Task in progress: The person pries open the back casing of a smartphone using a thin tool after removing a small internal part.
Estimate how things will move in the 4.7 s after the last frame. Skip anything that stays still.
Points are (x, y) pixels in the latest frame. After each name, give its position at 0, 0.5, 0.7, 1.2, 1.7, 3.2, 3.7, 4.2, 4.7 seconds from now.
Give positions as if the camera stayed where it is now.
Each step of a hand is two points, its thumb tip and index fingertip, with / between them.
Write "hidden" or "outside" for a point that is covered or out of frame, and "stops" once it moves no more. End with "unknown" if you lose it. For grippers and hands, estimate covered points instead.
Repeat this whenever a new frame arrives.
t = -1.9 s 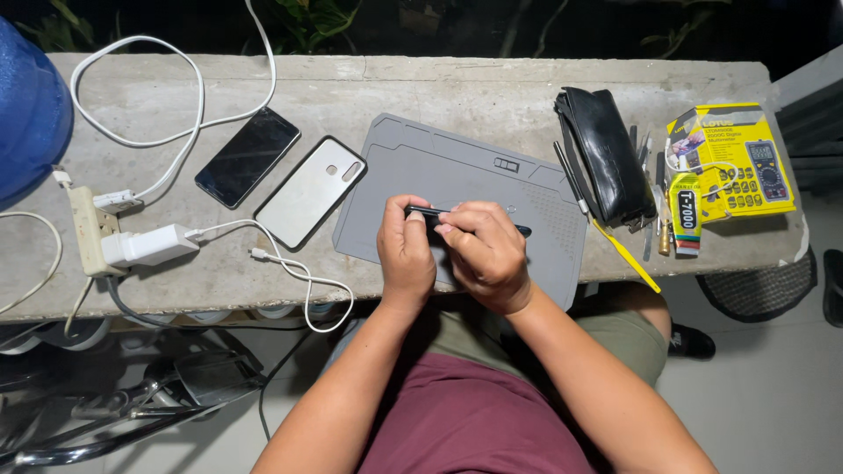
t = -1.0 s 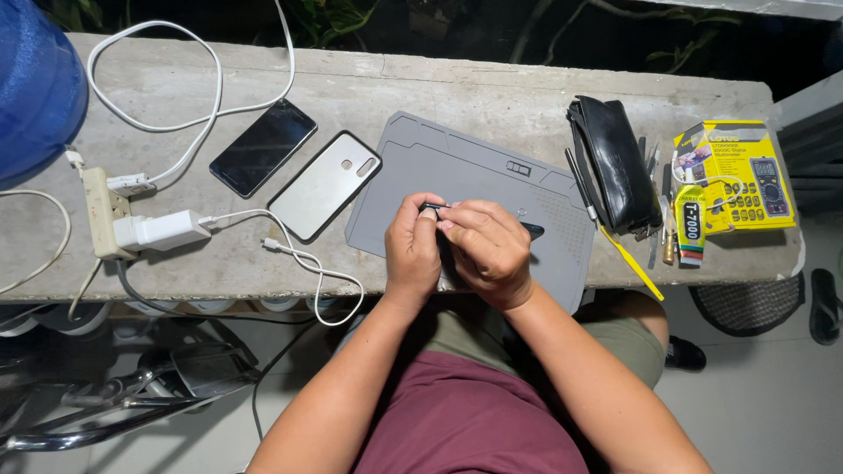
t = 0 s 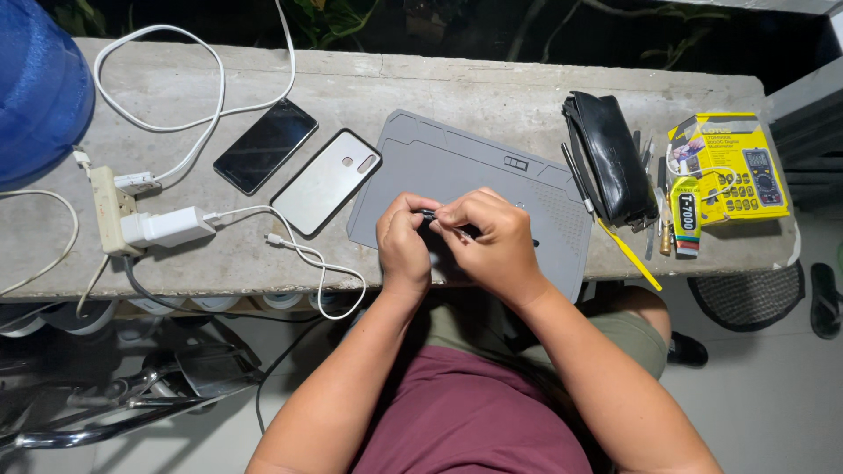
dark smartphone with blue edge: (472, 237) (475, 234) (475, 235) (477, 234) (473, 240) (522, 230) (562, 224) (558, 216) (563, 234)
thin metal pry tool: (456, 230) (458, 226) (483, 234) (484, 230) (511, 232) (571, 239) (636, 231) (644, 226) (632, 245)
left hand: (417, 218)/(440, 208) (421, 214)/(440, 206) (421, 214)/(440, 205) (424, 213)/(443, 203) (421, 221)/(441, 211) (494, 206)/(512, 199) (582, 229)/(556, 191) (582, 227)/(546, 173) (581, 246)/(548, 185)
right hand: (436, 217)/(445, 230) (460, 244)/(458, 244) (483, 246)/(483, 247) (483, 242)/(485, 245) (488, 227)/(500, 234) (547, 228)/(551, 231) (625, 224)/(624, 221) (639, 217)/(628, 216) (620, 240)/(617, 238)

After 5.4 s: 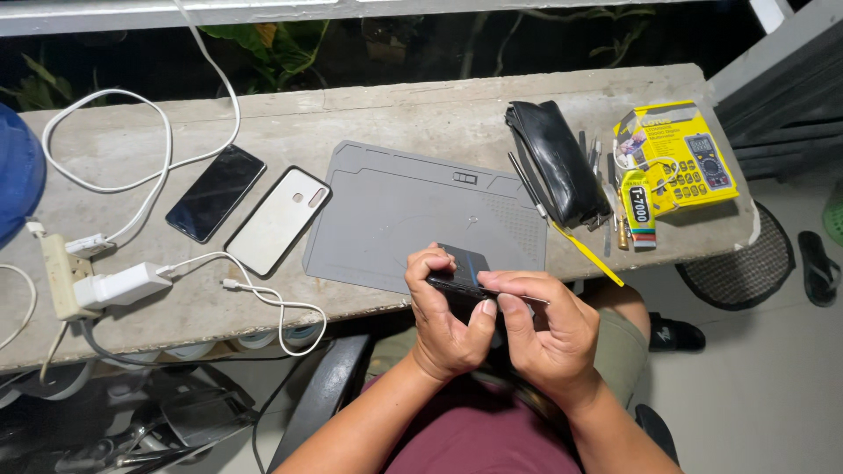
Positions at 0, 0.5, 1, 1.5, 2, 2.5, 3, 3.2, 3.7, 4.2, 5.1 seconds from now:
dark smartphone with blue edge: (464, 290) (464, 270) (468, 266) (471, 269) (486, 244) (492, 230) (469, 219) (465, 220) (467, 229) (498, 233) (495, 236)
thin metal pry tool: (519, 296) (521, 288) (525, 279) (513, 272) (549, 245) (554, 230) (537, 246) (533, 241) (524, 259) (558, 252) (551, 234)
left hand: (486, 305)/(448, 262) (482, 274)/(443, 235) (491, 269)/(449, 230) (495, 272)/(456, 231) (515, 251)/(463, 196) (513, 240)/(471, 180) (486, 226)/(464, 173) (479, 225)/(459, 179) (483, 233)/(460, 204) (521, 248)/(492, 210) (518, 232)/(485, 220)
right hand: (505, 294)/(499, 287) (513, 289)/(508, 281) (509, 275)/(507, 267) (497, 270)/(495, 261) (536, 239)/(530, 239) (540, 224)/(533, 224) (521, 238)/(518, 236) (531, 235)/(523, 231) (514, 243)/(516, 239) (539, 236)/(539, 236) (528, 222)/(525, 220)

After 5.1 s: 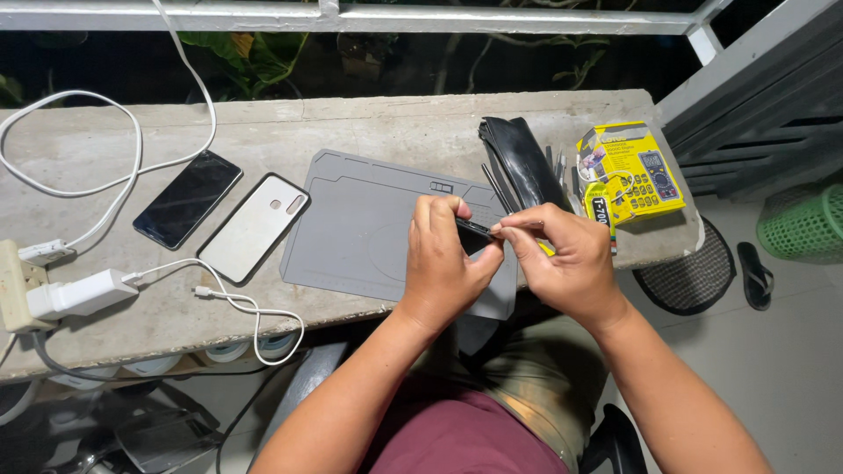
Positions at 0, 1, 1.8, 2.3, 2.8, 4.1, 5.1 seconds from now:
thin metal pry tool: (524, 234) (517, 226) (515, 233) (513, 237) (509, 226) (504, 229) (516, 239)
left hand: (493, 236)/(463, 223) (490, 242)/(452, 206) (482, 244)/(454, 210) (489, 246)/(462, 213) (484, 244)/(457, 211) (484, 239)/(460, 213) (495, 247)/(475, 219)
right hand: (503, 223)/(501, 221) (498, 218)/(498, 219) (480, 240)/(475, 234) (497, 226)/(497, 226) (492, 221)/(485, 222) (488, 222)/(482, 224) (499, 225)/(495, 227)

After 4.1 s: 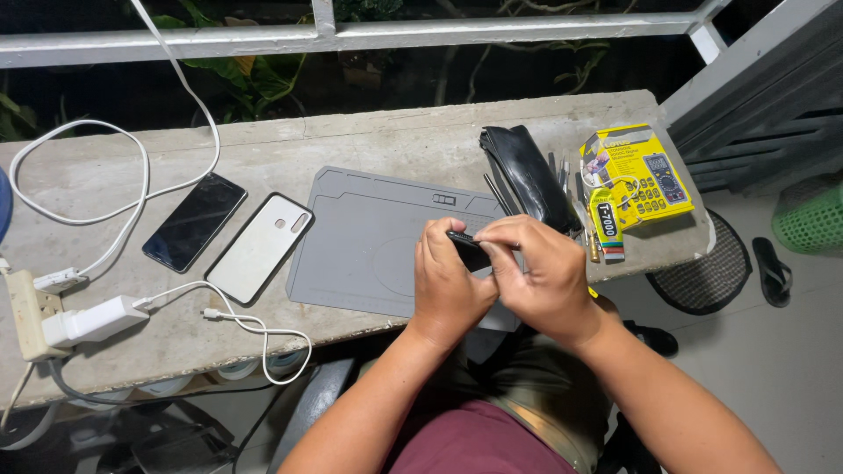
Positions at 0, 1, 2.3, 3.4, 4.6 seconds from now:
dark smartphone with blue edge: (469, 252) (481, 259) (490, 261) (470, 268) (463, 284)
thin metal pry tool: (504, 246) (517, 255) (544, 277) (559, 319) (532, 321)
left hand: (487, 254)/(462, 228) (498, 261)/(476, 235) (514, 278)/(511, 221) (480, 289)/(489, 250) (480, 301)/(487, 257)
right hand: (489, 240)/(482, 242) (500, 242)/(496, 244) (530, 261)/(534, 261) (542, 292)/(547, 297) (516, 304)/(518, 306)

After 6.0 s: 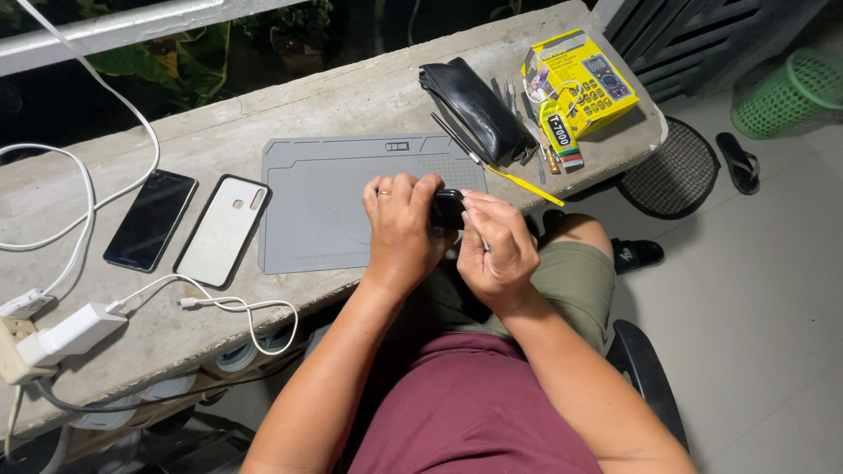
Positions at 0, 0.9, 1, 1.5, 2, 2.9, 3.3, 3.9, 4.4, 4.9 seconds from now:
dark smartphone with blue edge: (429, 209) (426, 213) (428, 214) (418, 215) (407, 183) (378, 201) (373, 196) (378, 203) stops
thin metal pry tool: (478, 230) (494, 223) (496, 222) (496, 215) (500, 206) (458, 221) (463, 212) (452, 220) (441, 230) (433, 230)
left hand: (452, 228)/(437, 184) (437, 235)/(444, 190) (438, 233)/(444, 190) (433, 245)/(398, 166) (397, 206)/(343, 145) (396, 188)/(324, 171) (386, 184)/(320, 172) stops
right hand: (466, 208)/(467, 212) (477, 203)/(478, 210) (486, 204)/(486, 209) (483, 207)/(484, 209) (493, 198)/(492, 200) (448, 213)/(449, 213) (452, 209)/(453, 208) (443, 211)/(441, 211) (434, 218)/(429, 216) (426, 213)/(422, 216)

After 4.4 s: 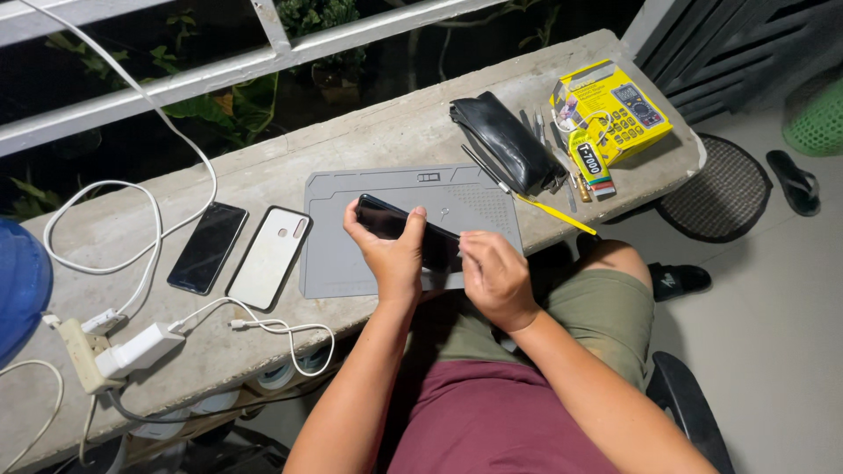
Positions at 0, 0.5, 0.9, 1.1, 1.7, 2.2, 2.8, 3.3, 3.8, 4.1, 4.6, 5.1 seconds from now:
dark smartphone with blue edge: (408, 233) (407, 231) (406, 231) (406, 234) (406, 232) (403, 232) (399, 227) (401, 228) (393, 232) stops
thin metal pry tool: (470, 259) (463, 259) (465, 257) (461, 258) (458, 252) (450, 246) (452, 254) (460, 253) (451, 261) (444, 264) (453, 241) (442, 254)
left hand: (418, 210)/(359, 202) (418, 209)/(359, 199) (418, 211)/(358, 200) (417, 210)/(358, 200) (416, 212)/(356, 202) (416, 220)/(349, 201) (413, 222)/(345, 199) (414, 228)/(355, 195) (399, 223)/(347, 206) stops
right hand: (464, 248)/(459, 246) (455, 242)/(452, 245) (459, 239)/(457, 243) (452, 243)/(450, 245) (444, 240)/(446, 246) (438, 231)/(442, 238) (437, 238)/(440, 244) (444, 236)/(447, 241) (434, 243)/(433, 245) (427, 246)/(426, 249) (433, 230)/(440, 235) (424, 237)/(426, 241)

